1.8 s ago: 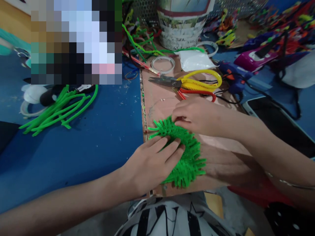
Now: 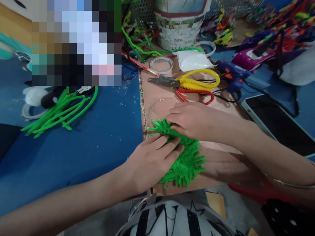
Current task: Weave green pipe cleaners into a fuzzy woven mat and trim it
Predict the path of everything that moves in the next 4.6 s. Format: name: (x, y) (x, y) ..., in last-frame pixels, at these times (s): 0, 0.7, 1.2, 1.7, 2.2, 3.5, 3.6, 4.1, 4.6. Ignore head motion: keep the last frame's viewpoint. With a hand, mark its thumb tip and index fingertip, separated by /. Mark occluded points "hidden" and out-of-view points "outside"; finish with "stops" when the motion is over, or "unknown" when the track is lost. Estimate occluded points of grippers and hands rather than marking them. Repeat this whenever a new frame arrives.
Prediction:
green woven pipe cleaner mat: (179, 152) (179, 152) (179, 153) (179, 153) (179, 154) (180, 152) (180, 151) (180, 149) (174, 145)
left hand: (175, 155)/(182, 148) (174, 155)/(182, 147) (175, 155)/(181, 147) (174, 157)/(182, 146) (175, 158)/(181, 148) (163, 138)/(173, 133) (164, 139)/(175, 134) (163, 134)/(171, 123) (161, 128)/(150, 109)

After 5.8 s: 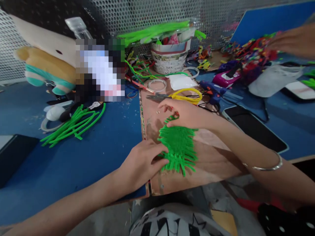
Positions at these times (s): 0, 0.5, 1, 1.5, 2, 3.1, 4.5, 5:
green woven pipe cleaner mat: (177, 144) (176, 150) stops
left hand: (166, 158)/(166, 155) (167, 156)/(161, 163) (164, 154)/(163, 161) (171, 157)/(169, 161) (172, 157)/(169, 163) (170, 158)/(168, 161) (164, 159)/(165, 162) (165, 158)/(165, 165)
right hand: (168, 124)/(159, 110) (153, 131)/(150, 131) (153, 130)/(151, 130) (153, 130)/(150, 129) (154, 130)/(149, 129) stops

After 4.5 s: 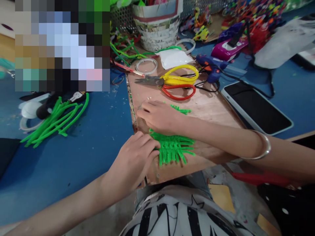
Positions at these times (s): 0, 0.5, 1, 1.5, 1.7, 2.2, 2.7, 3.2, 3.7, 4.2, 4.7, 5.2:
green woven pipe cleaner mat: (170, 139) (170, 139) (172, 139) (167, 138) (167, 138) (166, 140) stops
left hand: (158, 148)/(159, 152) (159, 147)/(159, 154) (171, 159)/(174, 150) (177, 173)/(180, 159) (181, 175)/(181, 161) (161, 159)/(164, 154) (162, 155)/(161, 157) (165, 154)/(166, 154) (165, 154)/(168, 156) (165, 156)/(165, 157) (164, 156)/(164, 158) (165, 156)/(164, 160)
right hand: (146, 119)/(140, 117) (145, 119)/(139, 116) (145, 117)/(141, 117) (188, 154)/(185, 159) (190, 152)/(184, 157) (183, 151)/(177, 150) (184, 149)/(180, 152) (183, 152)/(176, 153) (182, 150)/(176, 151) (181, 153)/(174, 155) stops

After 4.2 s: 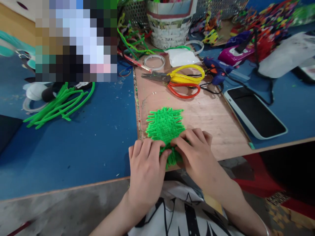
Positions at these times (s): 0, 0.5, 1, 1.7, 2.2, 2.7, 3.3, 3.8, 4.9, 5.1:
left hand: (166, 148)/(166, 149) (165, 148)/(165, 150) (165, 148)/(164, 152) (163, 152)/(161, 150) (160, 147)/(162, 149) (160, 147)/(161, 153) (173, 150)/(173, 150) (171, 149)/(171, 153) (172, 153)/(169, 151) (172, 153)/(170, 151)
right hand: (181, 147)/(174, 148) (179, 146)/(174, 148) (179, 146)/(173, 149) (179, 148)/(173, 149) (175, 146)/(168, 146) (176, 146)/(169, 148) (184, 146)/(180, 145) (187, 147)/(180, 148) stops

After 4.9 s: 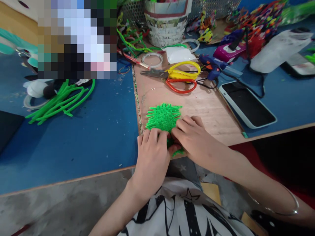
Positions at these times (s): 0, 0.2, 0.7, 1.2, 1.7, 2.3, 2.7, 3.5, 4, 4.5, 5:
left hand: (171, 143)/(168, 142) (172, 144)/(169, 142) (171, 141)/(170, 144) (158, 143)/(164, 140) (157, 147)/(161, 142) (166, 148)/(164, 141) (165, 146)/(164, 145) (165, 140)/(164, 143) (165, 139)/(166, 144) (154, 139)/(158, 142) (153, 139)/(159, 143)
right hand: (176, 141)/(177, 141) (180, 138)/(178, 139) (186, 138)/(181, 139) (188, 139)/(182, 136) (185, 142)/(181, 141) (184, 134)/(173, 132) (170, 128)/(156, 126) (169, 129)/(155, 126) stops

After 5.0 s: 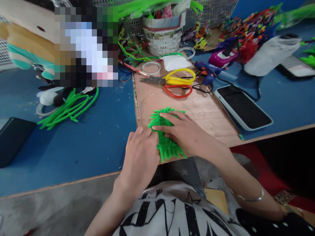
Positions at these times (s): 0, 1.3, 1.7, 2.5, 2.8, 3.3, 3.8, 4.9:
left hand: (150, 142)/(157, 146) (159, 143)/(162, 148) (155, 145)/(162, 143) (156, 147)/(158, 146) (158, 145)/(161, 146) (166, 145)/(168, 142) (166, 144)/(168, 142) (166, 142)/(168, 148)
right hand: (166, 134)/(153, 129) (170, 136)/(162, 134) (172, 134)/(164, 134) (185, 146)/(180, 144) (185, 144)/(181, 143) (182, 143)/(180, 140) (182, 142)/(179, 143) (179, 139)/(174, 142)

